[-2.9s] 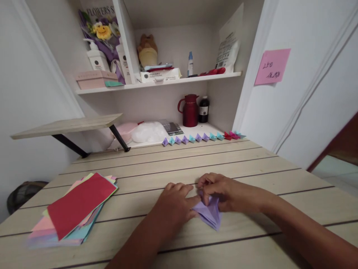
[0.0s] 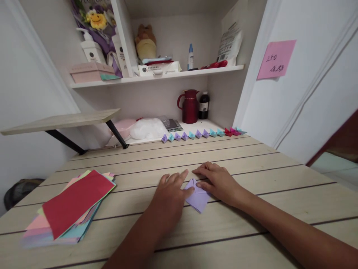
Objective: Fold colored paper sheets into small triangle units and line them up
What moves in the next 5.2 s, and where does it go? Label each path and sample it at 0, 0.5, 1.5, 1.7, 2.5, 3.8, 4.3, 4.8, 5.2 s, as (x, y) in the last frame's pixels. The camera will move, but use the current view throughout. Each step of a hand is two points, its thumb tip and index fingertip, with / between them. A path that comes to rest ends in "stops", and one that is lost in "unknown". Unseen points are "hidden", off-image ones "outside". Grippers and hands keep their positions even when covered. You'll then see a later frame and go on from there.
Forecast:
purple folded origami paper: (197, 197) (196, 205) (198, 213) (195, 203) (196, 184) (190, 169) (198, 176) (186, 196) (193, 197)
left hand: (186, 197)/(196, 192) (195, 200)/(186, 184) (201, 210)/(189, 194) (197, 198)/(189, 196) (188, 173)/(191, 183) (180, 168)/(186, 166) (181, 175)/(182, 172) (172, 178)/(179, 176) (185, 196)/(189, 195)
right hand: (199, 183)/(194, 174) (196, 192)/(190, 183) (193, 201)/(195, 200) (194, 193)/(193, 191) (197, 178)/(197, 183) (196, 189)/(191, 161) (198, 174)/(201, 178) (190, 194)/(191, 201) (206, 201)/(194, 200)

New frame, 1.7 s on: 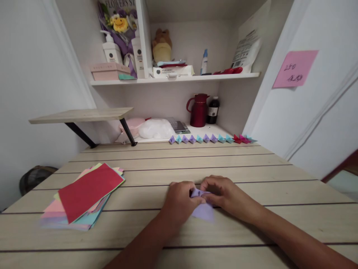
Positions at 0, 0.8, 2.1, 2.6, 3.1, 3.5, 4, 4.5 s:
purple folded origami paper: (202, 205) (206, 186) (201, 171) (207, 179) (193, 198) (201, 199) (195, 192) (199, 192)
left hand: (205, 201)/(196, 198) (199, 175)/(201, 185) (191, 169)/(197, 167) (191, 176)/(191, 174) (180, 178)/(188, 177) (193, 198)/(196, 197) (201, 206)/(188, 200) (198, 203)/(197, 197)
right hand: (202, 196)/(201, 193) (208, 180)/(206, 185) (208, 190)/(201, 164) (208, 177)/(210, 181) (198, 196)/(198, 203) (214, 205)/(202, 202) (204, 193)/(206, 197) (205, 190)/(208, 196)

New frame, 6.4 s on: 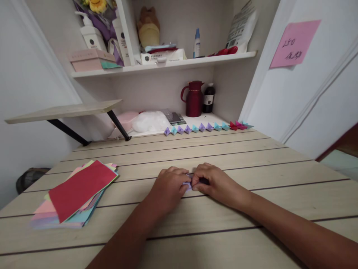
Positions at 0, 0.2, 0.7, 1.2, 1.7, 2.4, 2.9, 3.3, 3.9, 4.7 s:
purple folded origami paper: (189, 184) (188, 183) (187, 180) (191, 181) (186, 184) (187, 181) (186, 178) (200, 186) (205, 184) (200, 175)
left hand: (187, 186)/(193, 186) (187, 185)/(193, 186) (187, 185)/(191, 185) (184, 186)/(192, 181) (184, 184)/(189, 184) (190, 194)/(189, 174) (191, 189)/(189, 173) (191, 180)/(196, 181) (197, 189)/(203, 177) (200, 174)/(199, 178)
right hand: (195, 187)/(194, 188) (195, 185)/(194, 187) (195, 182)/(195, 184) (210, 168)/(202, 168) (188, 187)/(194, 190) (191, 192)/(185, 177) (191, 169)/(190, 176) (195, 169)/(193, 175) (201, 169)/(197, 167) (201, 172)/(194, 165)

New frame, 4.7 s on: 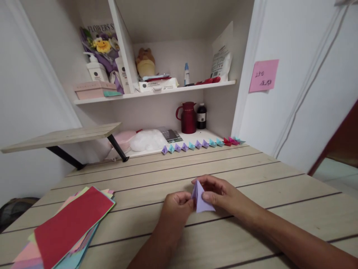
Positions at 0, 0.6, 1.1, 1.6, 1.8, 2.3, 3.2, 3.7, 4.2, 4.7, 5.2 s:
purple folded origami paper: (202, 199) (200, 190) (202, 199) (195, 198) (196, 200) (198, 202) (200, 204) (202, 210) (206, 210) (204, 212) (202, 211)
left hand: (202, 199)/(201, 202) (196, 191)/(193, 189) (192, 187)/(196, 193) (189, 186)/(193, 196) (192, 187)/(198, 196) (193, 188)/(199, 202) (194, 191)/(198, 198) (189, 186)/(205, 193) (186, 184)/(209, 193) (196, 192)/(204, 194) (199, 195)/(199, 191)
right hand: (203, 196)/(195, 188) (200, 191)/(205, 194) (199, 200)/(201, 204) (205, 190)/(193, 194) (205, 195)/(193, 194) (205, 197)/(192, 194) (200, 202)/(193, 193) (208, 202)/(202, 203) (211, 199)/(203, 200) (206, 200)/(199, 199) (202, 202)/(192, 192)

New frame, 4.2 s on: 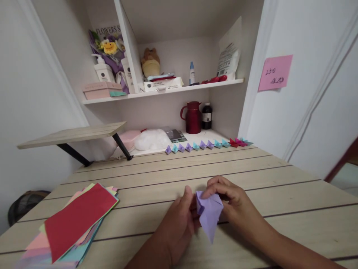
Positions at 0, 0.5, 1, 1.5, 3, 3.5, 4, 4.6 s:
purple folded origami paper: (209, 212) (207, 214) (204, 213) (212, 196) (206, 212) (208, 205) (206, 207) (203, 217)
left hand: (189, 185)/(211, 195) (199, 194)/(207, 196) (201, 197)/(202, 193) (194, 189)/(192, 185) (201, 198)/(192, 195) (203, 196)/(196, 189) (203, 206)/(192, 186) (194, 202)/(190, 184)
right hand: (214, 202)/(205, 202) (208, 203)/(201, 201) (204, 204)/(195, 193) (210, 199)/(203, 189) (215, 213)/(192, 200) (211, 202)/(197, 194) (216, 206)/(204, 195) (212, 209)/(201, 209)

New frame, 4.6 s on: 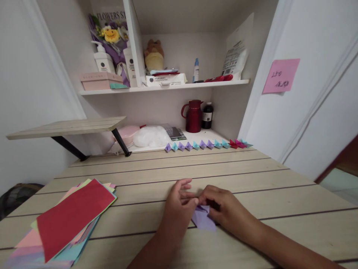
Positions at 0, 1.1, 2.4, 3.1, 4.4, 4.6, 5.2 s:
purple folded origami paper: (203, 217) (201, 211) (212, 223) (204, 221) (204, 218) (205, 213) (210, 212)
left hand: (195, 202)/(191, 183) (204, 221)/(202, 203) (200, 217)/(204, 217) (194, 213)/(199, 213) (205, 246)/(204, 209) (202, 227)/(206, 214) (206, 211)/(202, 210)
right hand: (212, 209)/(202, 209) (210, 208)/(200, 202) (221, 220)/(210, 213) (210, 213)/(211, 211) (221, 227)/(213, 228) (220, 223)/(211, 223) (224, 219)/(215, 211)

